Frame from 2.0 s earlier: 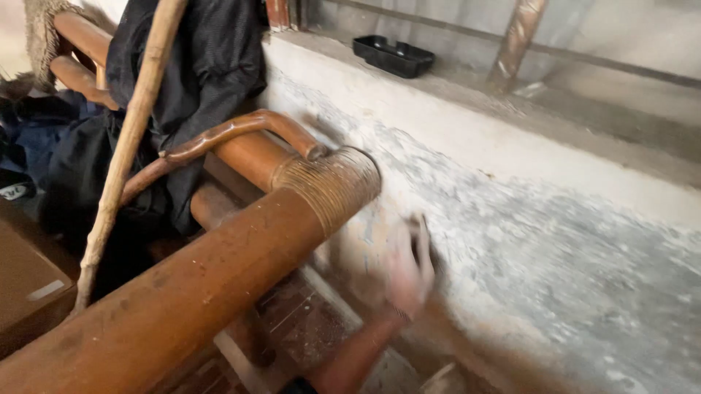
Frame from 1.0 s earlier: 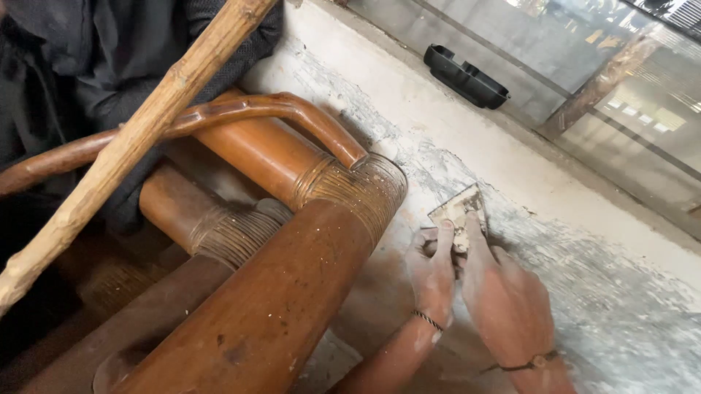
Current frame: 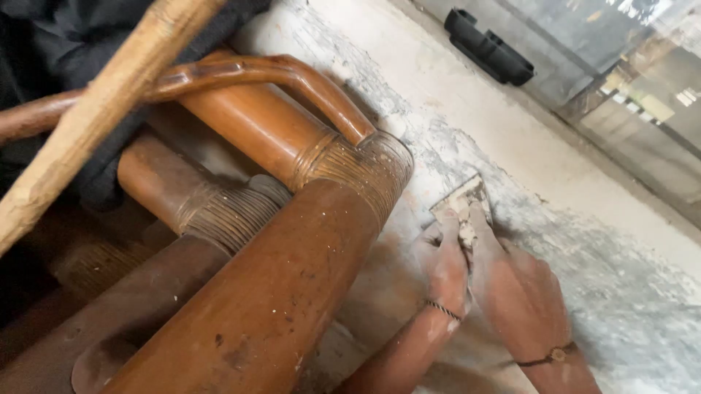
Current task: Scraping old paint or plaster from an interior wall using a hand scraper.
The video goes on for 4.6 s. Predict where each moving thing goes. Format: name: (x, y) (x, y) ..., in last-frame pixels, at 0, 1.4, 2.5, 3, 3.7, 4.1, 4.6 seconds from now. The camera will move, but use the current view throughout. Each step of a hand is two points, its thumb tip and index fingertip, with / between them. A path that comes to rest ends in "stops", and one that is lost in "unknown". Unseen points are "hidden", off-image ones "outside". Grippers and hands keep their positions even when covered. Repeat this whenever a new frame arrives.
metal paint scraper with wooden handle: (464, 214) (474, 194) (483, 198) (499, 205) (463, 173) (455, 174) (449, 173)
left hand: (447, 210)/(466, 231) (452, 194)/(473, 215) (463, 191)/(480, 218) (484, 206)/(494, 229) (456, 182)/(468, 210) (461, 183)/(473, 208) (450, 184)/(467, 202)
right hand: (475, 255)/(476, 209) (485, 223)/(483, 179) (500, 226)/(499, 182) (516, 236)/(512, 191) (488, 200)/(476, 162) (473, 197)/(469, 163) (475, 202)/(464, 163)

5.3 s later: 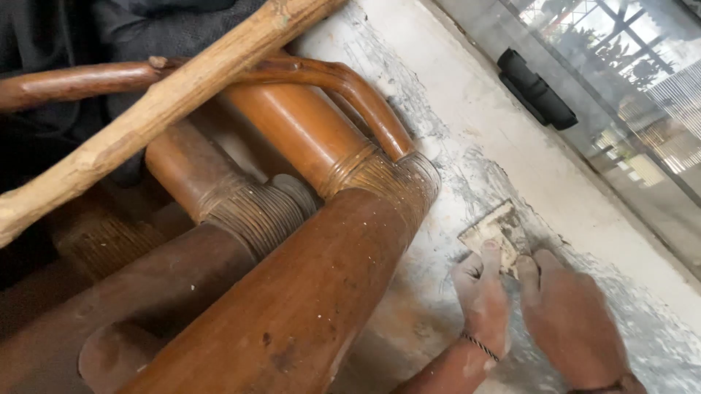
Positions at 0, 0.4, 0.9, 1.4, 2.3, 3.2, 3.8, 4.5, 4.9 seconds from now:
metal paint scraper with wooden handle: (499, 241) (507, 244) (498, 260) (486, 261) (476, 239) (466, 248) (450, 281) (458, 284) (441, 265)
left hand: (488, 243)/(499, 271) (491, 242)/(495, 276) (491, 259)/(497, 288) (480, 264)/(485, 291) (468, 246)/(474, 279) (455, 267)/(474, 278) (439, 281)/(439, 281) (446, 285)/(460, 298) (429, 264)/(445, 283)
right hand: (524, 262)/(531, 269) (529, 266)/(536, 279) (522, 282)/(528, 288) (509, 290)/(516, 291) (498, 264)/(503, 278) (477, 280)/(486, 285) (458, 309)/(469, 315) (464, 308)/(468, 322) (450, 288)/(450, 300)

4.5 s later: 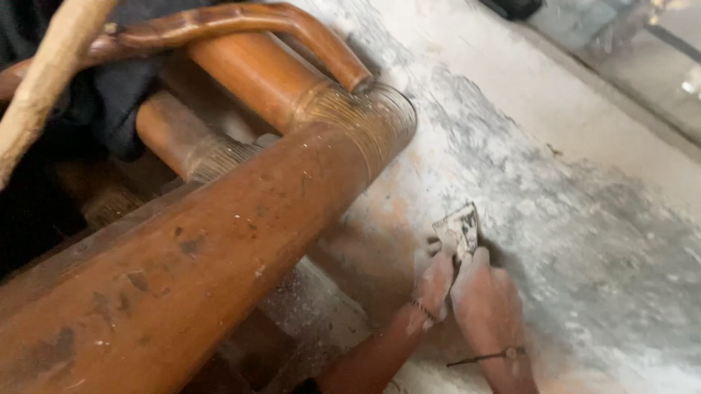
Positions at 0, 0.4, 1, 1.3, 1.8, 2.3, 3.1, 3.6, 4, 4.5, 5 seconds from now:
metal paint scraper with wooden handle: (462, 235) (440, 217) (455, 247) (447, 234) (436, 235) (478, 246) (444, 213) (462, 225) (466, 225) (453, 209) (470, 256)
left hand: (452, 239)/(469, 251) (429, 218)/(448, 236) (442, 246)/(458, 263) (426, 230)/(443, 251) (433, 240)/(444, 254) (464, 271)/(475, 241) (442, 235)/(445, 207) (451, 249)/(458, 227) (457, 246)/(465, 217) (449, 241)/(463, 206) (456, 274)/(477, 245)
right hand: (465, 258)/(473, 273) (447, 239)/(451, 253) (454, 263)/(456, 272) (451, 256)/(450, 264) (454, 261)/(456, 264) (484, 274)/(495, 242) (452, 251)/(464, 202) (453, 259)/(469, 214) (463, 250)/(476, 208) (456, 246)/(474, 207) (460, 278)/(479, 254)

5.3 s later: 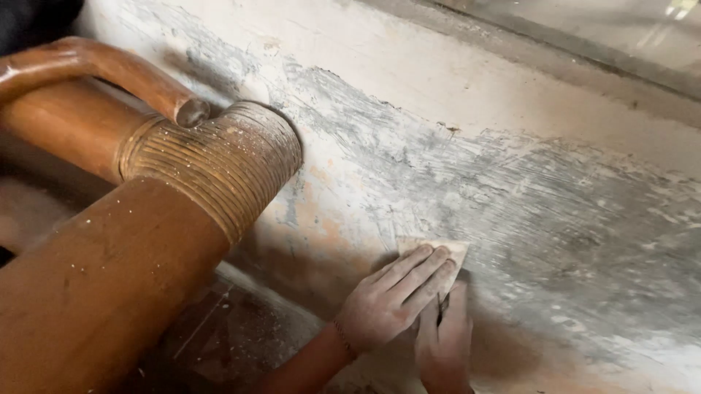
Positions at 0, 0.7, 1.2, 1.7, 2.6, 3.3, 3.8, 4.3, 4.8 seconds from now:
metal paint scraper with wooden handle: (441, 270) (505, 331) (600, 351) (534, 331) (535, 327) (538, 312) (547, 316) (526, 330) (524, 326)
left hand: (427, 295)/(448, 265) (449, 319)/(477, 295) (504, 348)/(516, 326) (513, 310)/(516, 322) (519, 307)/(504, 325) (518, 287)/(503, 311) (529, 285)/(511, 305) (512, 298)/(502, 316) (506, 294)/(497, 311)
right hand: (435, 290)/(434, 286) (510, 353)/(510, 349) (601, 366)/(608, 374) (528, 338)/(532, 320) (531, 342)/(535, 324) (525, 325)/(525, 321) (538, 321)/(538, 306) (528, 327)/(531, 307) (522, 326)/(520, 310)

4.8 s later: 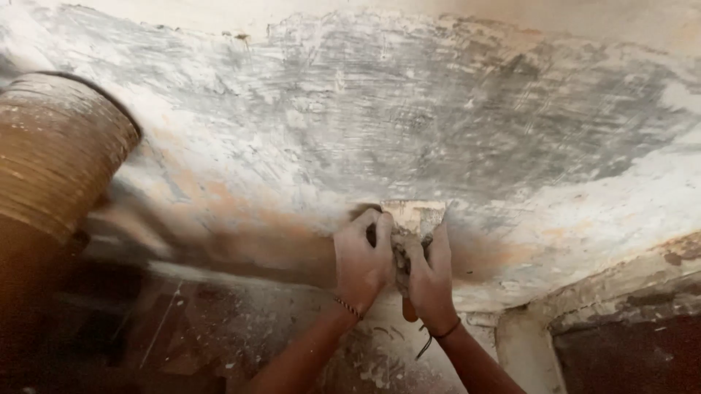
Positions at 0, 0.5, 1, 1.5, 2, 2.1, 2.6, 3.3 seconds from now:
metal paint scraper with wooden handle: (412, 231) (407, 229) (408, 209) (415, 226) (445, 204) (433, 223) (420, 244) (418, 239)
left hand: (383, 209)/(387, 228) (392, 220)/(396, 237) (392, 215)/(384, 241) (400, 226)/(393, 248) (423, 209)/(413, 232) (415, 222)/(412, 241) (408, 241)/(406, 247) (406, 239)/(404, 251)
right hand: (410, 231)/(409, 218) (418, 227)/(410, 218) (414, 220)/(408, 208) (422, 228)/(412, 218) (443, 218)/(432, 216) (439, 232)/(428, 232) (447, 231)/(426, 247) (445, 225)/(425, 246)

